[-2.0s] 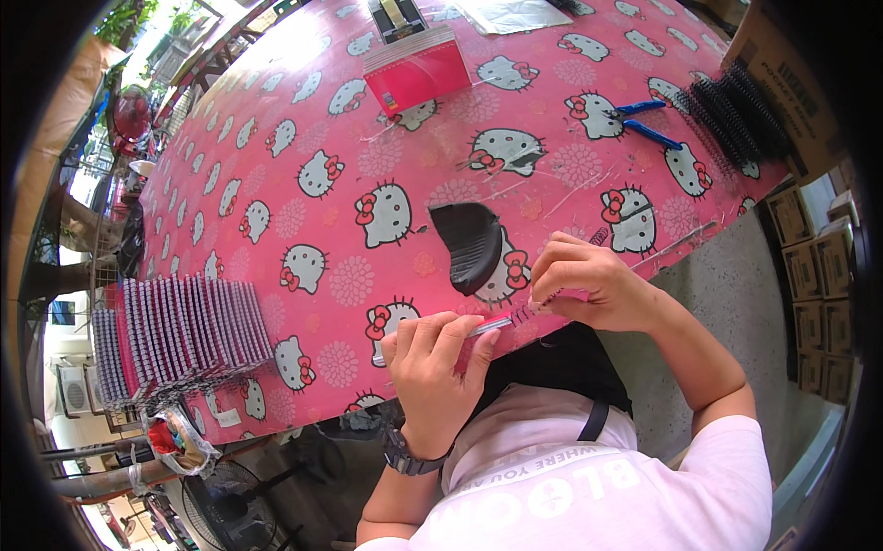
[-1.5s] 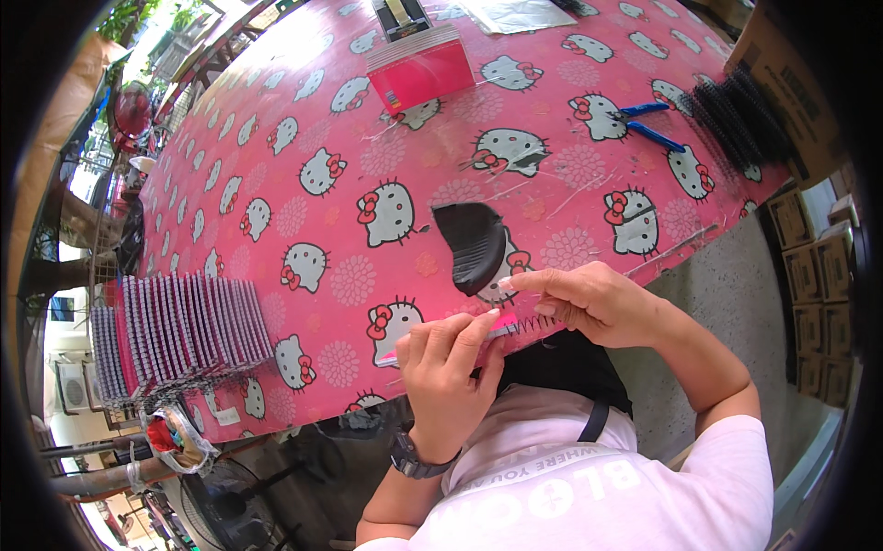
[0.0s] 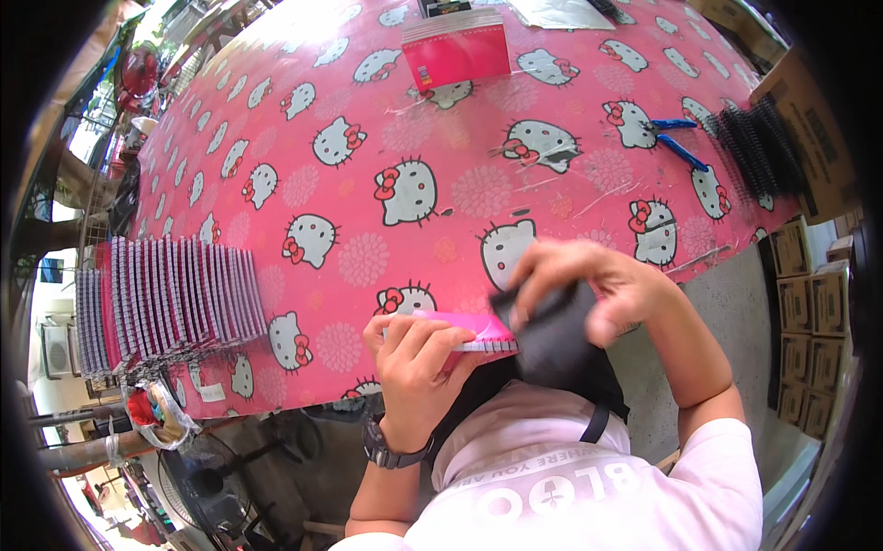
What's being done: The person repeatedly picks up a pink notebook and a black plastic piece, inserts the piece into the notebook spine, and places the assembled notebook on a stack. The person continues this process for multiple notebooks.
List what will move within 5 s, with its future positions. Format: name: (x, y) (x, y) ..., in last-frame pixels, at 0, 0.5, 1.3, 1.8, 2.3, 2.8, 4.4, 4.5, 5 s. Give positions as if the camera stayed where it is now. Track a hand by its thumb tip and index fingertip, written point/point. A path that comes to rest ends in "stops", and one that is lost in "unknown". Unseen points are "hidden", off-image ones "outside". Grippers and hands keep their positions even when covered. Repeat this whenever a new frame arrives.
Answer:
black curved plastic piece: (549, 335) (517, 319) (459, 283) (489, 233) stops
pink notebook: (466, 333) (435, 319) (470, 328) (454, 330) (474, 338) (445, 355) (107, 311) stops
pink notebook: (458, 59) (458, 59) (458, 59) (458, 59) (458, 59) (458, 59) (439, 49) (433, 70) (429, 326)
black spiral coil: (531, 346) (550, 332) (512, 324) (469, 325) (479, 327) (450, 338) hidden hidden hidden
left hand: (479, 345)/(465, 332) (461, 338)/(363, 269) (460, 341)/(427, 326) (465, 334)/(439, 321) (449, 341)/(432, 328) (459, 340)/(443, 324) (296, 331)/(233, 314) (314, 325)/(242, 307) (427, 334)/(385, 314)
right hand: (562, 353)/(520, 302) (531, 332)/(489, 298) (474, 335)/(456, 287) (473, 325)/(448, 256) (454, 355)/(449, 323) (456, 345)/(449, 325) (481, 56)/(482, 46) (474, 78)/(476, 66) (470, 309)/(472, 288)

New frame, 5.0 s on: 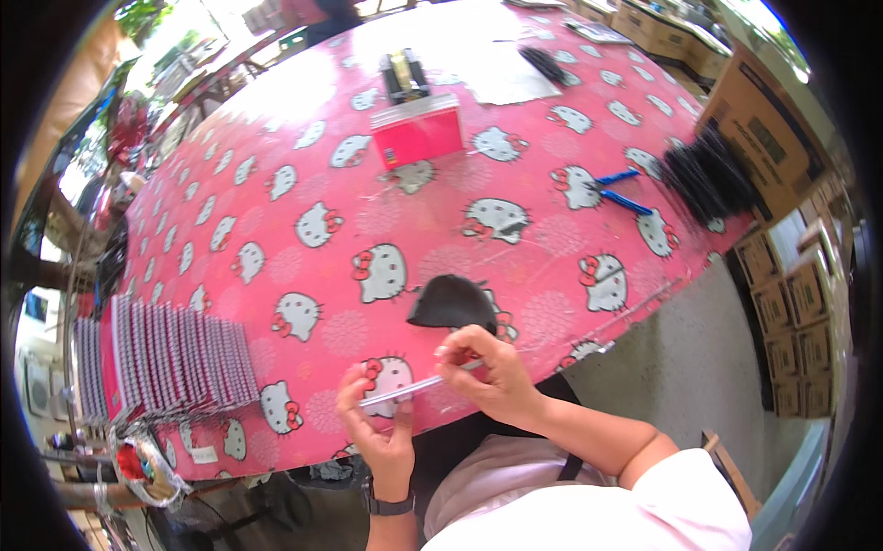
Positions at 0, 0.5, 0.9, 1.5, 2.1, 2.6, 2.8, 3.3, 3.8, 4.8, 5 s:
black curved plastic piece: (454, 303) (454, 303) (454, 303) (454, 303) (454, 303) (454, 303) (454, 303) (446, 319) (498, 362) (471, 366) (457, 336)
pink notebook: (407, 391) (448, 382) (434, 381) (440, 384) (443, 392) (432, 385) (416, 395) (409, 389) (434, 394) (409, 380) (435, 375)
black spiral coil: hidden (666, 184) (584, 256) (515, 366) (510, 369) (517, 347) (553, 371) (555, 380) (557, 389) (516, 369) (496, 359)
left hand: (405, 397)/(368, 381) (444, 398)/(456, 380) (444, 391)/(449, 375) (460, 386)/(455, 373) (474, 388)/(464, 363) (496, 385)/(490, 368) (506, 385)/(489, 372) (507, 391)/(492, 379) (468, 401)/(459, 390) (411, 391)/(375, 359) (396, 377)/(380, 357)
right hand: (441, 372)/(441, 354) (657, 182)/(661, 178) (573, 254)/(554, 235) (520, 371)/(502, 361) (515, 370)/(484, 341) (535, 365)/(515, 350) (504, 318)/(479, 295) (476, 348)/(431, 312) (508, 392)/(479, 358) (481, 392)/(452, 361) (467, 360)/(446, 328)

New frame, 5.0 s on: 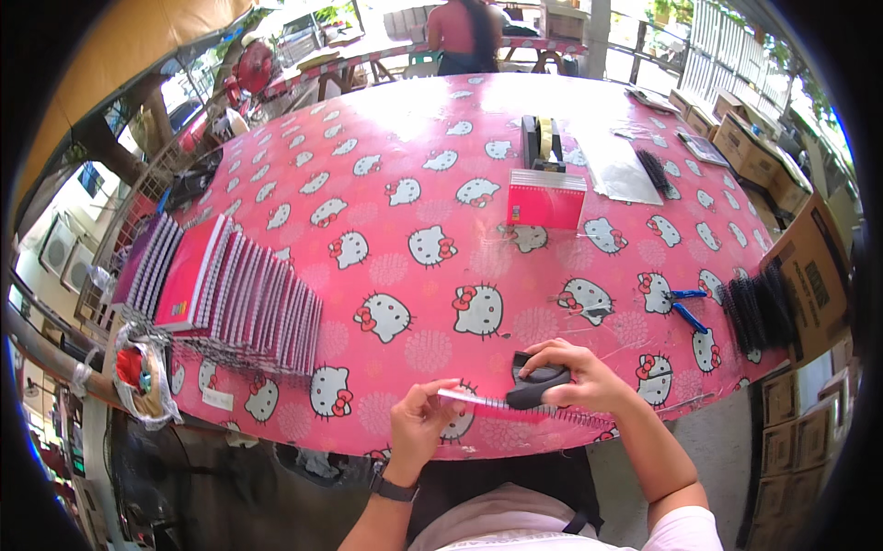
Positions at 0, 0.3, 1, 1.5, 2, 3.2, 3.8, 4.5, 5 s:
black curved plastic piece: (535, 383) (531, 374) (534, 335) (545, 327) stops
pink notebook: (504, 409) (502, 393) (507, 400) (503, 416) (487, 408) (182, 266) (194, 258) stops
pink notebook: (544, 207) (544, 207) (544, 207) (544, 207) (544, 207) (544, 207) (543, 200) (511, 314) (506, 395)
black spiral coil: (552, 413) (540, 397) (523, 394) (517, 402) (490, 390) hidden hidden hidden hidden
left hand: (460, 402)/(453, 379) (461, 386)/(454, 360) (465, 387)/(462, 362) (489, 406)/(483, 392) (484, 389)/(472, 375) (228, 271)/(218, 202) (552, 193)/(554, 183) (497, 308)/(508, 293) (500, 396)/(504, 377)
right hand: (540, 404)/(525, 374) (536, 381)/(515, 371) (526, 353)/(539, 310) (487, 414)/(503, 389) (495, 397)/(494, 375) (595, 362)/(594, 345) (582, 368)/(585, 358) (547, 393)/(549, 370) (525, 380)/(522, 365)

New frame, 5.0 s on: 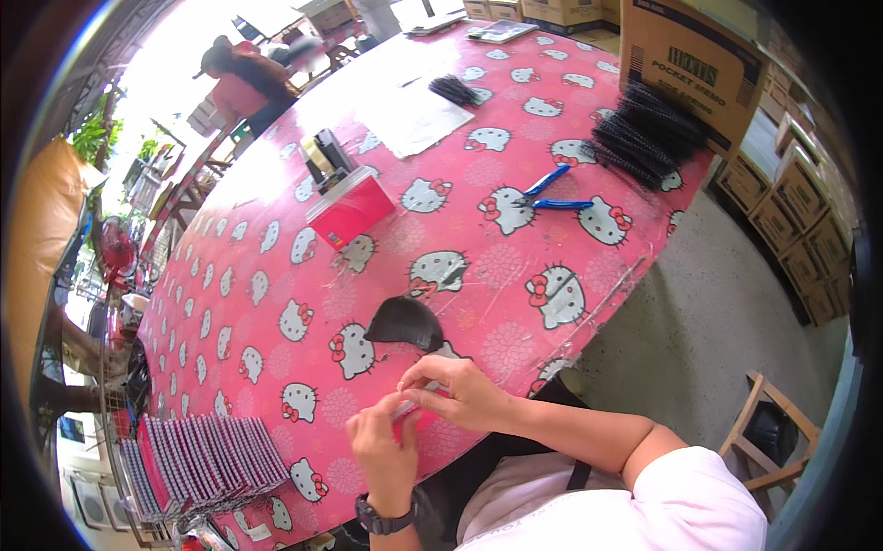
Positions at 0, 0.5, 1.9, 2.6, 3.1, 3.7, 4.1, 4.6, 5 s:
black curved plastic piece: (406, 322) (406, 322) (406, 322) (406, 322) (406, 322) (406, 322) (406, 322) (396, 329) (396, 342)
pink notebook: (414, 412) (406, 416) (428, 410) (423, 409) (426, 408) (432, 414) (440, 416) (419, 410) (407, 426)
black spiral coil: hidden hidden (610, 158) (577, 227) (480, 366) (484, 393) (482, 402) (505, 397) (512, 397)
left hand: (410, 415)/(395, 402) (400, 431)/(364, 422) (433, 426)/(439, 399) (434, 409)/(427, 395) (439, 408)/(430, 399) (440, 417)/(434, 408) (459, 419)/(439, 403) (465, 422)/(456, 405) (474, 424)/(461, 409)
right hand: (408, 397)/(403, 383) (418, 392)/(417, 383) (619, 170)/(624, 161) (576, 237)/(550, 210) (487, 374)/(471, 365) (494, 391)/(480, 386) (484, 404)/(454, 371) (439, 347)/(392, 336) (434, 369)/(377, 346)

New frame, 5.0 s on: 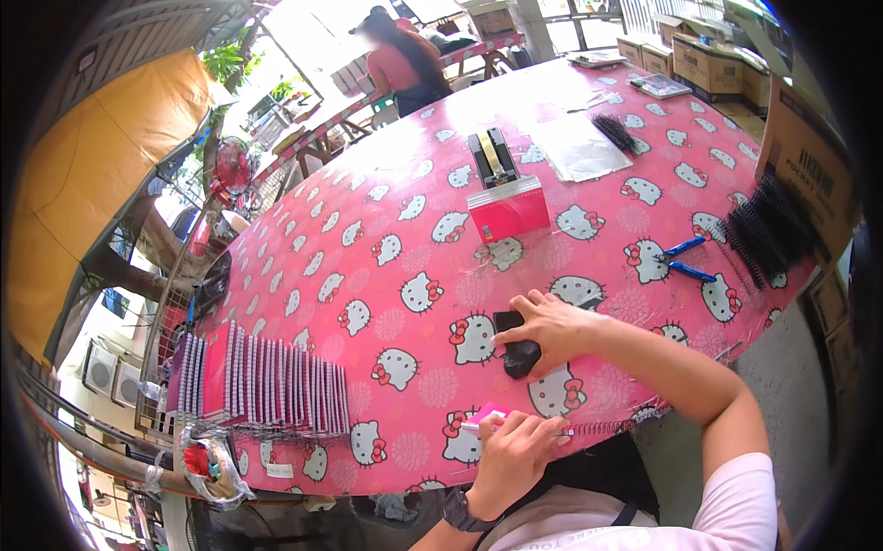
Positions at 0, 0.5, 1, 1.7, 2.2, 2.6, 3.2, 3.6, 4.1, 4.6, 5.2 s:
black curved plastic piece: (516, 344) (570, 365) (557, 407) (562, 413) (554, 401) (536, 419) (513, 429) (541, 365) stops
pink notebook: (504, 423) (508, 437) (499, 439) (511, 440) (509, 439) (506, 441) (494, 443) (514, 433) (522, 436) (509, 447) (498, 448)
black spiral coil: (607, 426) (599, 420) (584, 430) (586, 448) (573, 439) (571, 445) (561, 448) (532, 428) (530, 430) (507, 431) (496, 426)
left hand: (564, 440)/(560, 423) (535, 449)/(524, 433) (521, 445)/(505, 435) (520, 443)/(513, 436) (514, 442)/(491, 407) (509, 449)/(476, 433) (514, 449)/(478, 432) (519, 436)/(493, 421) (505, 437)/(487, 433) (514, 431)/(496, 422) (492, 436)/(478, 425)
right hand: (539, 381)/(496, 342) (576, 408)/(551, 356) (561, 436)/(542, 404) (560, 438)/(552, 402) (550, 431)/(545, 391) (533, 446)/(529, 413) (514, 451)/(512, 408) (512, 442)/(504, 390) (504, 446)/(514, 419) (516, 431)/(515, 421) (501, 444)/(500, 403)

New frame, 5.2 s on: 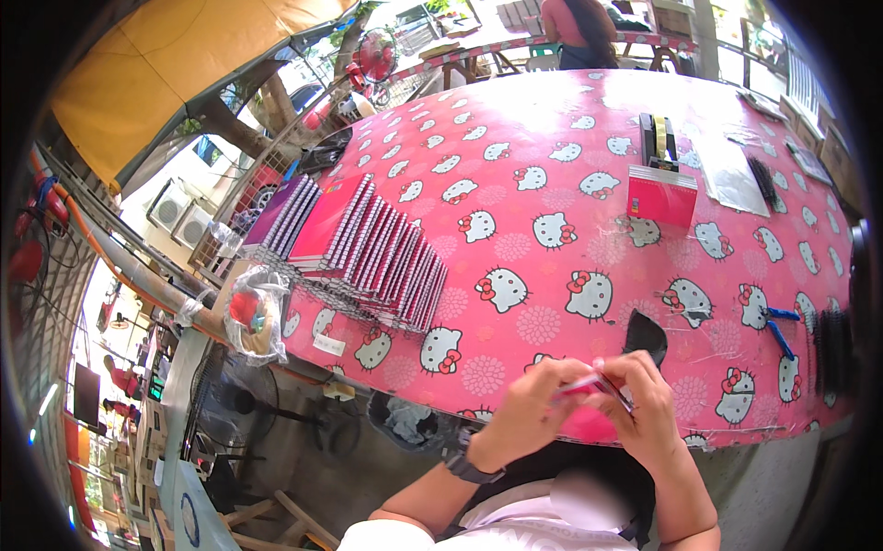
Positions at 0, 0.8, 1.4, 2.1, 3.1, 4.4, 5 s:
black curved plastic piece: (644, 337) (644, 337) (644, 337) (644, 337) (644, 337) (644, 337) (641, 357)
pink notebook: (589, 404) (329, 212) stops
pink notebook: (661, 201) (661, 201) (656, 202) (630, 313) (597, 398) (589, 411) (588, 408)
black spiral coil: hidden hidden hidden hidden (811, 340) (647, 434) (660, 441)
left hand: (581, 391)/(579, 374) (359, 233)/(332, 210) (390, 250)/(384, 231) (583, 342)/(566, 299) (589, 407)/(615, 397) (621, 436)/(629, 419) (623, 439)/(626, 421)
right hand: (591, 402)/(609, 361) (676, 343)/(682, 328) (673, 216)/(692, 212) (670, 315)/(683, 316) (807, 331)/(812, 324) (648, 426)/(650, 385) (629, 390)/(632, 343)

